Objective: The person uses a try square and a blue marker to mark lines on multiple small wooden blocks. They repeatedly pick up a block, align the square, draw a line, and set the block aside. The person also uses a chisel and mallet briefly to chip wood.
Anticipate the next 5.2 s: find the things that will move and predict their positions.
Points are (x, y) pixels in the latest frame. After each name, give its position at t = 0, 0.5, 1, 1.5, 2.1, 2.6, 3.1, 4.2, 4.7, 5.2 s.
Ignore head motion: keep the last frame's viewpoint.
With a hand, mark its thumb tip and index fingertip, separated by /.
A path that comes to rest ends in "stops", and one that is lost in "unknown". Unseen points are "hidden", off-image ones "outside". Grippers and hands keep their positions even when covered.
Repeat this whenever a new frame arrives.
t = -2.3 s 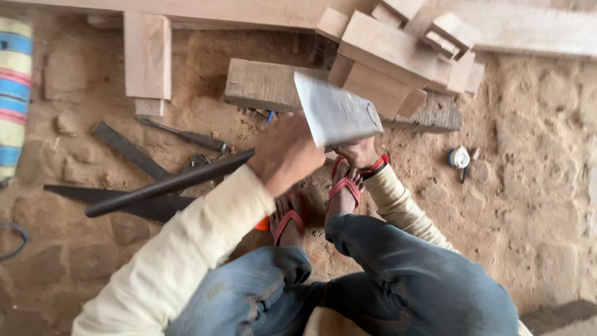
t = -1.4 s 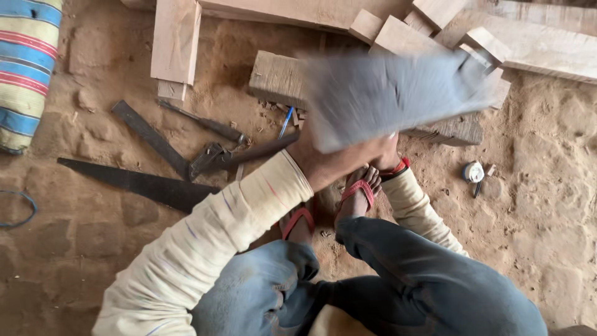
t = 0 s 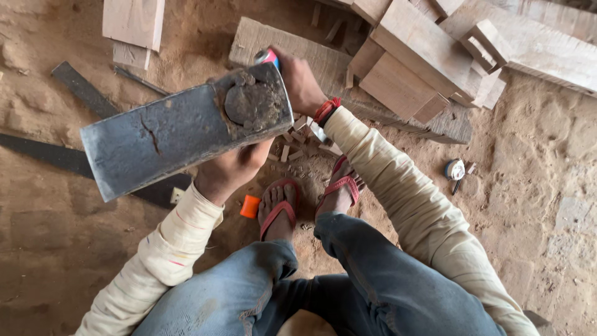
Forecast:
steel adze with dark handle: (191, 129) (208, 78) (199, 74) (193, 137) (331, 115) (237, 150) (218, 175) (228, 164) (151, 263) (126, 270)
chisel with blue and red handle: (268, 59) (254, 89) (279, 30) (359, 98) (396, 115) (426, 129) (375, 134) (408, 134) (417, 161) (427, 183)
left hand: (272, 131)/(270, 114) (223, 106)/(205, 82) (245, 104)/(220, 75) (277, 142)/(273, 116) (324, 151)/(330, 118) (247, 179)/(235, 158) (245, 197)/(233, 181) (251, 189)/(239, 174) (180, 280)/(159, 268) (120, 280)/(111, 269)
right hand: (263, 74)/(262, 53) (237, 108)/(237, 79) (272, 57)/(274, 42) (329, 103)/(339, 106) (336, 146)/(343, 114) (412, 109)/(424, 113) (348, 131)/(359, 132) (394, 110)/(407, 110) (400, 160)/(413, 150) (413, 182)/(419, 165)

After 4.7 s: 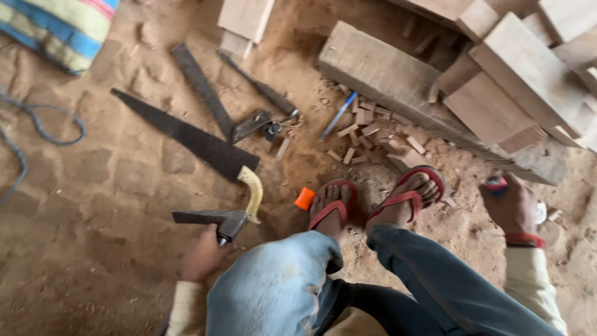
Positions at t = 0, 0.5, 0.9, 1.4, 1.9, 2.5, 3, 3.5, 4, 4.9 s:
steel adze with dark handle: (219, 222) (194, 223) (197, 221) (175, 226) stops
chisel with blue and red handle: (497, 187) (503, 214) (517, 223) (517, 223) (517, 223) (517, 223) (517, 223) (517, 223) hidden hidden
small wooden block with tenons: (415, 168) (415, 168) (415, 168) (415, 168) (415, 168) (385, 176) (415, 73) (370, 82) (376, 77) (377, 78)
blue pen: (338, 116) (338, 116) (338, 116) (338, 116) (338, 116) (338, 116) (338, 116) (333, 116) (307, 114) (215, 87)
metal try square: (210, 103) (210, 103) (210, 103) (210, 103) (210, 103) (210, 103) (210, 103) (210, 103) (210, 103) (221, 88)
left hand: (235, 245)/(219, 230) (185, 231)/(179, 220) (204, 210)/(196, 198) (335, 164)/(338, 147) (321, 218)/(328, 201) (337, 239)/(344, 221) (345, 239)/(353, 221) (327, 127)/(324, 112) (306, 136)/(302, 125) (227, 101)/(218, 101)
right hand: (476, 182)/(493, 175) (485, 209)/(497, 192) (431, 197)/(440, 188) (399, 234)/(391, 215) (396, 291)/(376, 258) (377, 201)/(400, 161) (413, 123)/(441, 48) (369, 120)/(364, 62) (383, 111)/(380, 52) (363, 114)/(360, 55)

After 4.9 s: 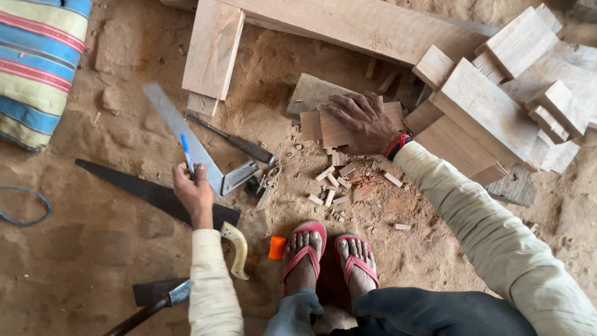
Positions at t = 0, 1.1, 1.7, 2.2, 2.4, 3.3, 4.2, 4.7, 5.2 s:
small wooden block with tenons: (347, 124) (358, 120) (360, 118) (359, 118) (359, 118) (358, 119) (341, 102) (339, 102) (345, 115)
blue pen: (188, 155) (305, 154) (270, 128) (286, 131) (290, 146) (282, 177) (239, 178) (271, 181) (296, 165)
metal try square: (194, 149) (316, 148) (314, 149) (313, 148) (313, 150) (313, 149) (231, 140) (271, 147) (300, 138)
left hand: (202, 161)/(192, 161) (315, 166)/(311, 157) (279, 138)/(284, 143) (296, 122)/(293, 117) (299, 136)/(298, 132) (295, 168)/(298, 166) (247, 173)/(242, 167) (278, 181)/(276, 174) (300, 168)/(299, 162)
right hand: (338, 157)/(327, 104) (316, 144)/(314, 106) (309, 141)/(312, 107) (307, 141)/(311, 106) (306, 140)/(310, 105) (307, 139)/(310, 103) (343, 87)/(357, 71) (335, 135)/(307, 108) (333, 146)/(335, 87)

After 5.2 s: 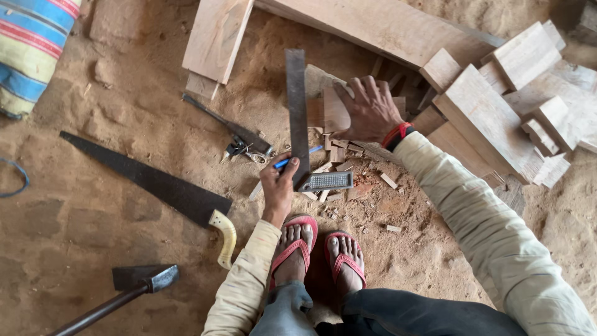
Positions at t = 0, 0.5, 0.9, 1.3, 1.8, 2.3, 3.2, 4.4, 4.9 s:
steel adze with dark handle: (140, 287) (140, 287) (140, 287) (140, 287) (140, 287) (140, 287) (140, 287) (140, 287) (161, 277)
small wooden block with tenons: (350, 110) (345, 102) (351, 95) (363, 94) (367, 95) (365, 95) (359, 104) (429, 252) (435, 287)
blue pen: (294, 158) (312, 162) (291, 164) (287, 110) (286, 133) (288, 162) (258, 122) stops
metal try square: (299, 131) (318, 134) (317, 136) (316, 136) (315, 136) (315, 135) (292, 114) (258, 121) (258, 121)
left hand: (296, 161)/(296, 155) (318, 163)/(317, 158) (300, 158)/(300, 155) (288, 110)/(286, 107) (293, 126)/(294, 127) (292, 154)/(291, 156) (286, 153)/(292, 155) (247, 176)/(239, 165) (174, 254)/(149, 273)
right hand: (332, 142)/(340, 81) (319, 136)/(317, 88) (309, 136)/(320, 95) (308, 138)/(318, 93) (308, 137)/(317, 92) (311, 136)/(318, 92) (333, 132)/(337, 76) (374, 203)/(379, 180) (393, 211)/(400, 190)

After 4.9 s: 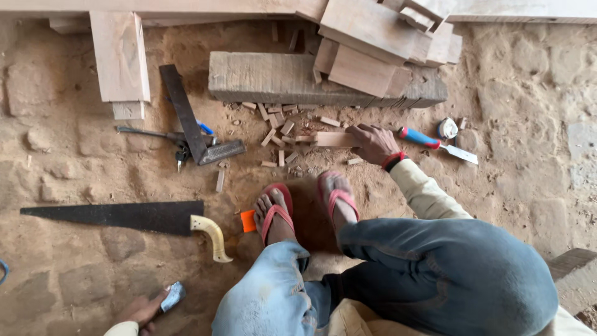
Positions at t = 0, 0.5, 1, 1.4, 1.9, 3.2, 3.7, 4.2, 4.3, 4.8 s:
steel adze with dark handle: (168, 299) (168, 312) (166, 253) (153, 154) (204, 127) (229, 170) (236, 140) (312, 59) outside (323, 56)
chisel with blue and red handle: (437, 145) (437, 145) (427, 148) (471, 70) (343, 66) (333, 75) (346, 103) (341, 114) stops
small wooden block with tenons: (336, 140) (346, 140) (352, 140) stops
left hand: (177, 279)/(163, 309) (170, 288)/(179, 312) (171, 256)/(181, 269) (200, 224)/(195, 161) (258, 188)/(228, 143) (301, 172)/(280, 160) (266, 169)/(264, 137) (312, 125)/(307, 115) (305, 90)/(302, 83) (321, 120)/(317, 101)
right hand: (352, 151)/(348, 129) (373, 153)/(356, 131) (402, 151)/(401, 133) (459, 80)/(470, 55) (330, 80)/(330, 67) (312, 85)/(322, 78) (324, 117)/(327, 107) (314, 124)/(314, 125) (317, 124)/(323, 119) (317, 126)/(320, 113)

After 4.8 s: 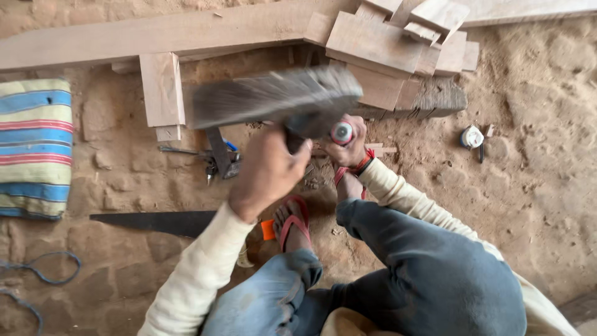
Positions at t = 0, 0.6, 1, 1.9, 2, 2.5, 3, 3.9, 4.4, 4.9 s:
steel adze with dark handle: (280, 101) (272, 96) (281, 128) (247, 144) (221, 157) (183, 221) (217, 294) (211, 306) stops
chisel with blue and red handle: (341, 134) (344, 135) (342, 136) (301, 164) (303, 155) (419, 104) (465, 182) (446, 173) stops
small wooden block with tenons: (371, 149) (371, 149) (371, 149) (371, 149) (371, 149) (371, 149) (371, 149) (371, 149) (321, 147) (229, 160)
left hand: (313, 141)/(309, 124) (320, 143)/(316, 127) (285, 131)/(282, 116) (285, 161)/(278, 158) (274, 162)/(270, 151) (229, 226)/(218, 223) (297, 274)/(289, 262) (233, 215)/(228, 202) (299, 185)/(306, 190) (236, 200)/(237, 193)
right hand: (326, 142)/(329, 129) (318, 146)/(323, 130) (324, 149)/(325, 130) (300, 176)/(290, 138) (319, 124)/(297, 114) (408, 102)/(420, 101) (431, 174)/(428, 148) (342, 189)/(337, 159) (326, 138)/(327, 134) (317, 112)/(318, 94)

